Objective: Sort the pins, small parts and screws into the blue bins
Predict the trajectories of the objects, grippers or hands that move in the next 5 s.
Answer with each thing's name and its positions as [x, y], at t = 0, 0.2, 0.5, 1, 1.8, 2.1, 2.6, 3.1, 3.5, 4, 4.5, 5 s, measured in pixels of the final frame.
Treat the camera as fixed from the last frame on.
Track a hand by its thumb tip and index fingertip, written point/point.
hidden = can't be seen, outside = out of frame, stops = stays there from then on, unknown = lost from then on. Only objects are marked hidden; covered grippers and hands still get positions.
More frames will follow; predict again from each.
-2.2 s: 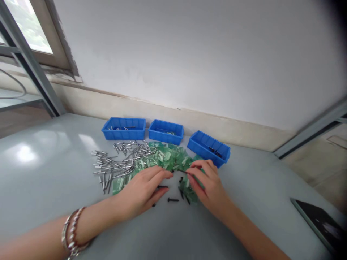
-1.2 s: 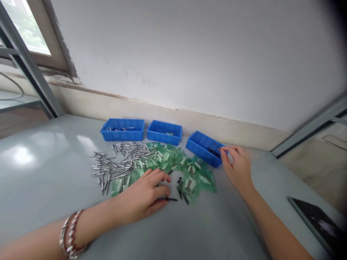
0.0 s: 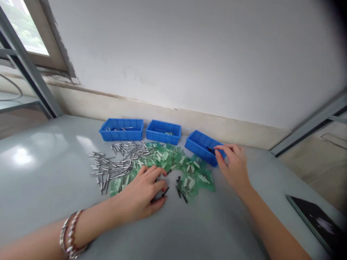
black screw: [165, 191] [166, 191] [168, 191] [171, 186] [171, 184] [170, 185] [170, 185] [180, 172] [219, 147] [225, 144] hidden hidden
black screw: [161, 187] [161, 187] [161, 187] [161, 187] [161, 187] [161, 187] [161, 187] [161, 187] [161, 187] [161, 186] [163, 180] [170, 185]
left hand: [164, 197]/[165, 193] [164, 194]/[165, 192] [164, 191]/[165, 190] [165, 188]/[168, 189] [164, 187]/[169, 184] [164, 188]/[169, 185] [164, 188]/[172, 184] [162, 183]/[167, 178] [156, 186]/[166, 178] [153, 185]/[165, 179] [159, 184]/[169, 177] [162, 187]/[170, 174]
right hand: [218, 151]/[215, 149] [217, 152]/[214, 150] [213, 153]/[210, 152] [178, 186]/[173, 188] [179, 185]/[173, 184] [179, 184]/[172, 184] [178, 185]/[170, 184] [189, 174]/[182, 172] [221, 151]/[216, 149] [229, 149]/[225, 148] [210, 155]/[207, 151] [178, 187]/[171, 183]

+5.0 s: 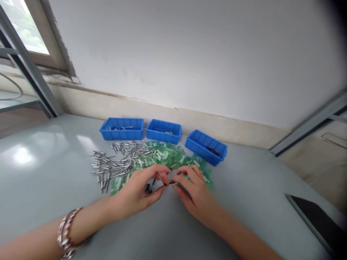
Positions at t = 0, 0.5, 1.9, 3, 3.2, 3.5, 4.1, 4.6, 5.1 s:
black screw: [170, 183] [170, 182] [169, 184] [169, 185] [169, 185] [174, 175] [225, 143] hidden hidden
left hand: [161, 185]/[170, 172] [161, 185]/[169, 173] [162, 184]/[169, 174] [164, 187]/[170, 181] [163, 187]/[169, 181] [162, 184]/[168, 176] [159, 180]/[167, 174] [156, 180]/[162, 172] [155, 181]/[160, 181]
right hand: [178, 186]/[170, 182] [179, 184]/[173, 184] [178, 186]/[172, 185] [178, 185]/[170, 183] [178, 185]/[170, 184] [184, 178]/[178, 176] [228, 147]/[225, 145] [222, 149]/[220, 146] [213, 153]/[209, 151]

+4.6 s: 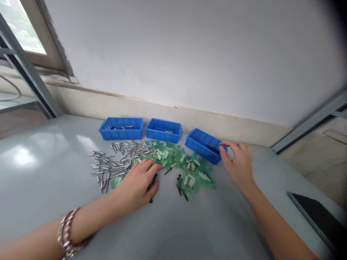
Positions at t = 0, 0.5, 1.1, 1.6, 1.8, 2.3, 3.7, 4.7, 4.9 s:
black screw: [153, 180] [155, 179] [159, 177] [162, 180] [167, 183] [168, 184] [201, 156] [217, 148] [218, 147]
left hand: [156, 180]/[162, 171] [155, 180]/[160, 180] [156, 179]/[164, 176] [161, 179]/[164, 180] [164, 184]/[165, 184] [165, 185]/[163, 184] [150, 177]/[157, 182] [146, 184]/[153, 189] [149, 184]/[153, 188]
right hand: [222, 147]/[220, 145] [213, 152]/[209, 150] [193, 168]/[188, 166] [181, 179]/[176, 173] [175, 187]/[168, 181] [177, 185]/[170, 185] [205, 159]/[200, 158] [223, 147]/[218, 148] [223, 147]/[219, 147]

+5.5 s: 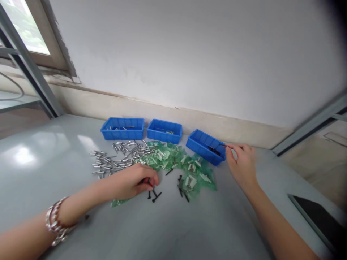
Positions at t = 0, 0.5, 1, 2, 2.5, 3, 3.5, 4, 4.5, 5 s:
black screw: [155, 193] [155, 192] [163, 182] [168, 193] [168, 194] [169, 187] [168, 189] [169, 185] [169, 187] [195, 162]
left hand: [152, 186]/[155, 189] [152, 185]/[156, 188] [158, 180]/[165, 179] [167, 195]/[177, 192] [165, 194]/[176, 193] [162, 191]/[173, 185] [164, 192]/[175, 188] [163, 188]/[172, 183] [164, 189]/[175, 186] [161, 188]/[167, 183]
right hand: [228, 148]/[224, 147] [226, 149]/[224, 145] [185, 178]/[181, 171] [177, 192]/[165, 191] [176, 191]/[167, 191] [176, 189]/[169, 187] [176, 189]/[169, 189] [177, 188]/[169, 186] [178, 187]/[171, 188] [197, 165]/[193, 163]

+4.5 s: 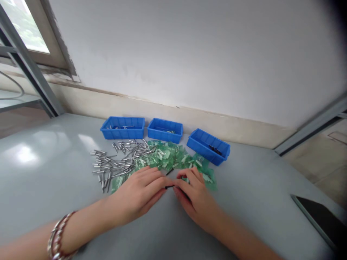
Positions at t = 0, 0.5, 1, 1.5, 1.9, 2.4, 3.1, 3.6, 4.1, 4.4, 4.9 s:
black screw: [169, 187] [196, 161] [225, 145] hidden hidden hidden hidden hidden hidden hidden hidden
green bag of small parts: hidden hidden hidden [147, 165] [147, 165] [147, 165] [151, 163] [168, 183] [172, 180] stops
left hand: [164, 189]/[175, 186] [161, 188]/[168, 182] [151, 193]/[163, 186] [135, 154]/[141, 150] [134, 153]/[137, 152] [133, 152]/[137, 151] [151, 171]/[151, 161] [167, 185]/[164, 179] [167, 182]/[161, 182] [166, 181]/[161, 182] [164, 180]/[165, 178]
right hand: [178, 187]/[171, 188] [198, 164]/[194, 163] [227, 148]/[224, 146] [226, 148]/[224, 144] [223, 149]/[221, 147] [221, 150]/[219, 149] [200, 162]/[198, 159] [173, 192]/[178, 200] [179, 184]/[184, 193] [179, 184]/[186, 193] [182, 182]/[173, 176]

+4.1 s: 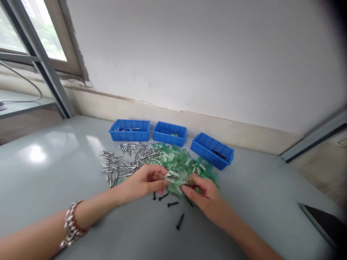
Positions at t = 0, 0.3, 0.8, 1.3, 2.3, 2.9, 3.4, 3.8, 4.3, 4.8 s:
green bag of small parts: [176, 182] [176, 181] [177, 180] [176, 183] [178, 180] [184, 170] [182, 137] [172, 134] stops
left hand: [172, 183]/[166, 184] [171, 182]/[166, 183] [170, 181]/[170, 179] [164, 178]/[171, 175] [168, 178]/[170, 173] [145, 156]/[151, 149] [133, 152]/[142, 148] [139, 159]/[146, 156] [143, 157]/[147, 156] [155, 159]/[154, 159]
right hand: [184, 186]/[188, 195] [184, 186]/[190, 196] [186, 184]/[177, 178] [188, 192]/[178, 179] [185, 184]/[190, 194] [190, 175]/[188, 182] [186, 141]/[188, 148] [180, 131]/[176, 133] [198, 160]/[191, 165] [188, 171]/[184, 173]

